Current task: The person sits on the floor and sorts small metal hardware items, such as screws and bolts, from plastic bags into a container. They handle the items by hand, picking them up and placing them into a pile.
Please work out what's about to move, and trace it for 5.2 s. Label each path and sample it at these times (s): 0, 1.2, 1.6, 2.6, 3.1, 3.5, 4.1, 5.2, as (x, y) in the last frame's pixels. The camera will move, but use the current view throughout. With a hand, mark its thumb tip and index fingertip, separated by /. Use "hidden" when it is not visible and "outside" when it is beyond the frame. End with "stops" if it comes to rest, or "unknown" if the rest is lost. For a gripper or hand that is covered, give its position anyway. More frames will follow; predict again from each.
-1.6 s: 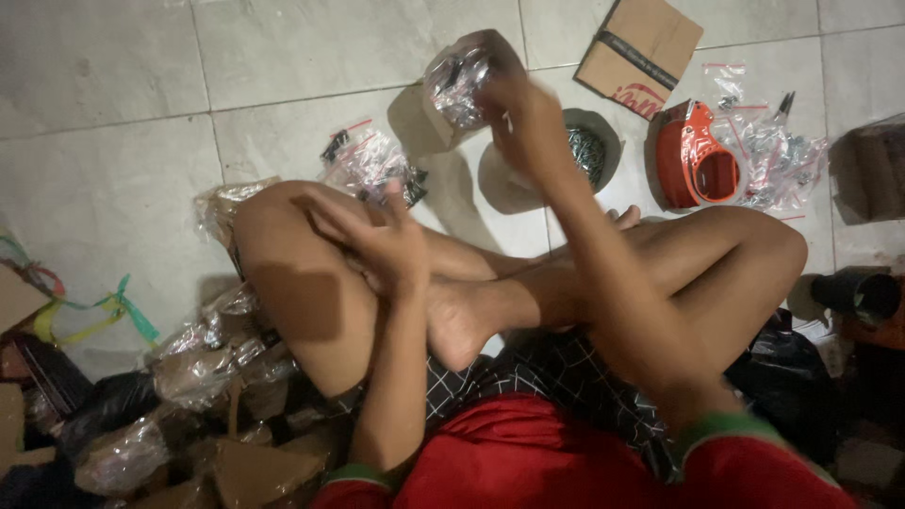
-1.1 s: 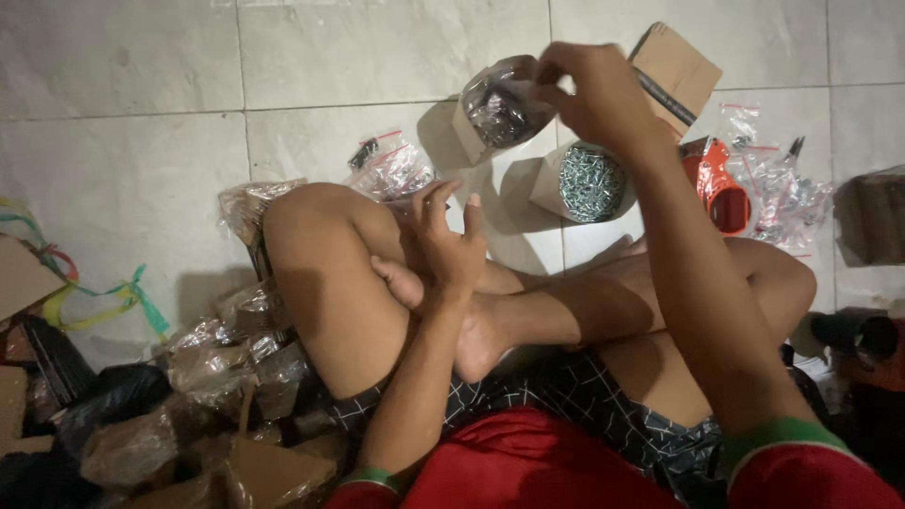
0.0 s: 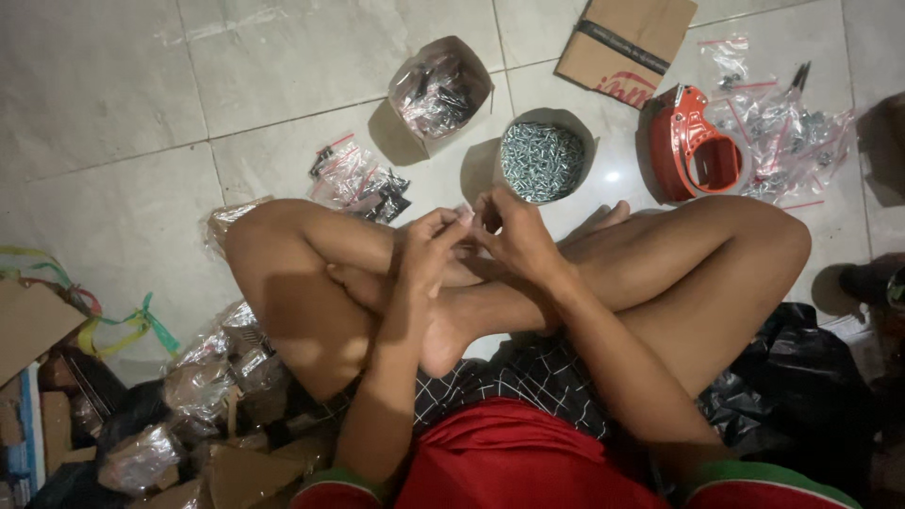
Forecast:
small clear zip bag of hardware: (468, 219) (473, 235) (463, 237) (449, 225) (462, 227) (462, 225) (452, 220) (465, 222)
left hand: (476, 216)/(474, 223) (510, 241)/(482, 206) (496, 229)/(471, 224) (481, 213)/(459, 215) (490, 218)/(472, 218) (489, 218)/(470, 212) (471, 232)/(439, 206) (444, 208)/(445, 209)
right hand: (473, 231)/(482, 213) (485, 228)/(486, 218) (521, 177)/(514, 154) (563, 138)/(545, 139) (578, 109)/(503, 134) (515, 162)/(457, 153) (456, 232)/(464, 201) (475, 201)/(474, 202)

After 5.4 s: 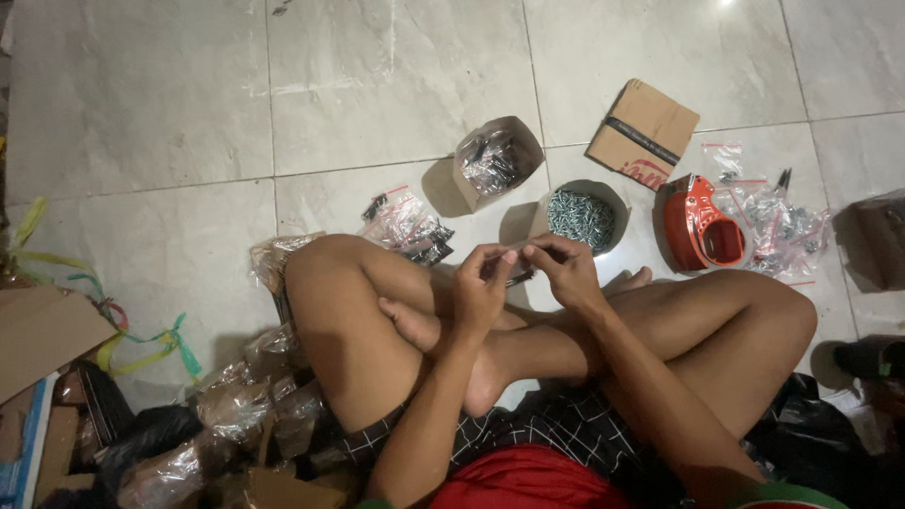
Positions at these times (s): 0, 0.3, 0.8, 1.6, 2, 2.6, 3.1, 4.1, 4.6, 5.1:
small clear zip bag of hardware: (518, 269) (515, 267) (392, 235) hidden hidden hidden hidden hidden hidden hidden
bunch of filled zip bags: (407, 226) (407, 226) (407, 226) (407, 226) (421, 218) (417, 221) (528, 273) (406, 233) (318, 203) (325, 203)
left hand: (514, 252)/(509, 252) (507, 253)/(508, 252) (416, 232)/(374, 228) (442, 205)/(411, 153) (442, 221)/(433, 196) (412, 194)/(427, 183) (536, 248)/(532, 246) (389, 214)/(403, 205) (283, 187)/(296, 189) (288, 193)/(301, 192)
right hand: (523, 248)/(523, 248) (517, 251)/(515, 249) (597, 191)/(592, 192) (581, 210)/(584, 198) (481, 255)/(475, 246) (445, 239)/(442, 222) (547, 277)/(549, 269) (525, 258)/(532, 253) (476, 240)/(487, 228) (479, 219)/(472, 208)

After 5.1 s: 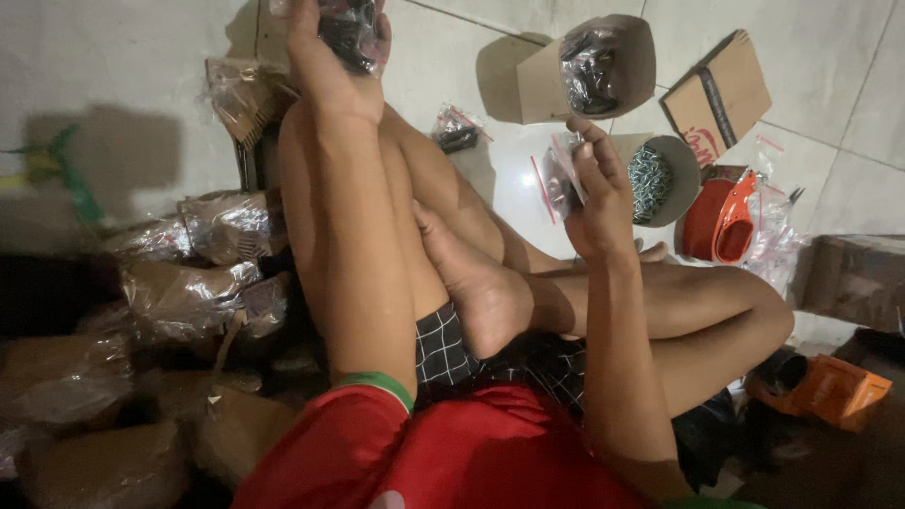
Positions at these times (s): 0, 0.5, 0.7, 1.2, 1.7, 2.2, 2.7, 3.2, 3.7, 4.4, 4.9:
bunch of filled zip bags: (349, 28) (364, 31) (369, 35) (491, 117) (465, 100) (488, 118) (452, 80) (468, 85) (469, 78) (478, 81) (478, 81)
left hand: outside outside outside (506, 108)/(480, 106) (490, 78)/(483, 76) (485, 77)/(506, 60) (436, 16)/outside (460, 69)/(471, 12) (488, 79)/(470, 2) (579, 107)/(576, 73) (663, 90)/(652, 75)
right hand: (580, 144)/(570, 124) (523, 156)/(540, 128) (457, 144)/(454, 104) (534, 136)/(550, 63) (608, 134)/(613, 130) (514, 113)/(544, 64) (558, 150)/(583, 123) (539, 161)/(556, 136) (516, 166)/(531, 121) (741, 183)/(758, 167) (771, 182)/(777, 171)

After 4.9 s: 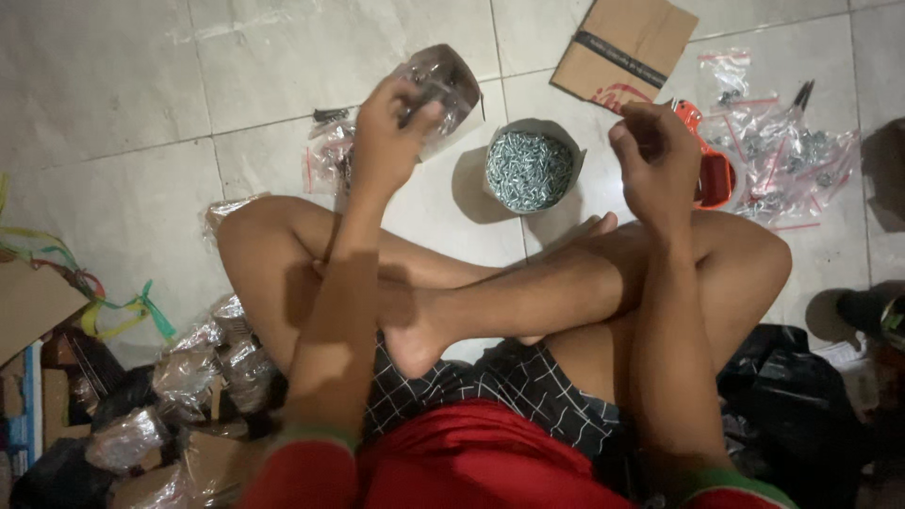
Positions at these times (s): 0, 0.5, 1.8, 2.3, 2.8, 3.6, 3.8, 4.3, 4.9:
small clear zip bag of hardware: (417, 113) (439, 221) (432, 211) (436, 223) (446, 225) (447, 227) (443, 226) (438, 214) (430, 213)
left hand: (437, 107)/(426, 100) (425, 198)/(434, 194) (448, 217)/(445, 214) (445, 219)/(451, 222) (448, 236)/(436, 230) (478, 238)/(455, 218) (476, 236)/(450, 208) (471, 219)/(445, 198) (462, 212)/(441, 198)
right hand: (619, 128)/(622, 114) (443, 221)/(447, 213) (446, 218)/(452, 207) (449, 234)/(450, 222) (469, 214)/(461, 206) (503, 167)/(510, 147) (516, 179)/(512, 158) (527, 162)/(531, 150) (539, 155)/(531, 148)

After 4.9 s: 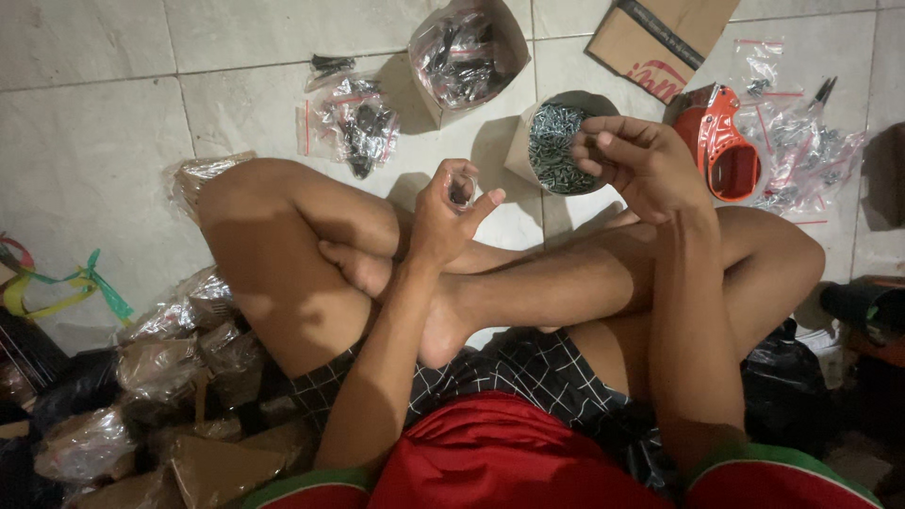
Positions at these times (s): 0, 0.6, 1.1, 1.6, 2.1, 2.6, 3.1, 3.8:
small clear zip bag of hardware: (461, 191) (479, 196) (468, 195) (471, 180) (488, 198) (488, 188) (418, 209) (238, 375)
left hand: (499, 192)/(473, 175) (509, 202)/(482, 174) (497, 196)/(483, 175) (481, 221)/(465, 174) (479, 184)/(488, 179) (464, 167)/(467, 170) (375, 153)/(393, 161) (136, 383)/(229, 318)
right hand: (597, 137)/(584, 127) (574, 137)/(515, 136) (490, 168)/(473, 124) (465, 191)/(475, 172) (494, 184)/(497, 183) (512, 174)/(524, 145) (529, 228)/(500, 180) (483, 253)/(490, 263)

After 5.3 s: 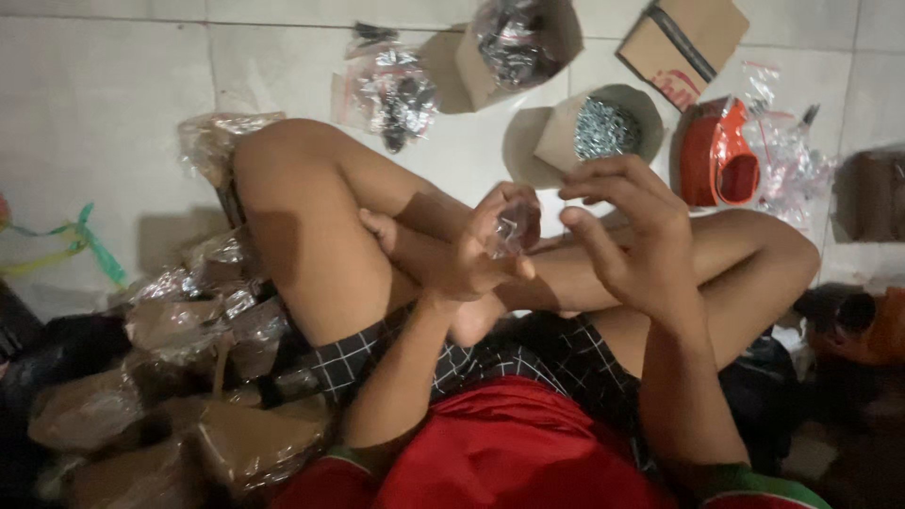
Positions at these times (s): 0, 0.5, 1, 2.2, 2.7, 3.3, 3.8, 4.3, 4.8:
small clear zip bag of hardware: (512, 229) (501, 187) (516, 186) (417, 146) stops
small clear zip bag of hardware: hidden hidden hidden hidden (558, 69) (496, 185) (511, 181) (508, 173) (498, 174)
left hand: (534, 265)/(537, 213) (477, 217)/(510, 163) (541, 176)/(529, 186) (463, 141)/(443, 112) (512, 140)/(508, 136) (505, 178)/(495, 173) (511, 188)/(509, 186) (517, 194)/(508, 189) (508, 186)/(508, 187)
right hand: (565, 205)/(562, 194) (519, 204)/(526, 198) (557, 186)/(558, 181) (545, 54)/(541, 58) (586, 77)/(583, 69) (514, 211)/(516, 197) (524, 186)/(523, 185) (533, 181)/(524, 189) (520, 184)/(523, 190)

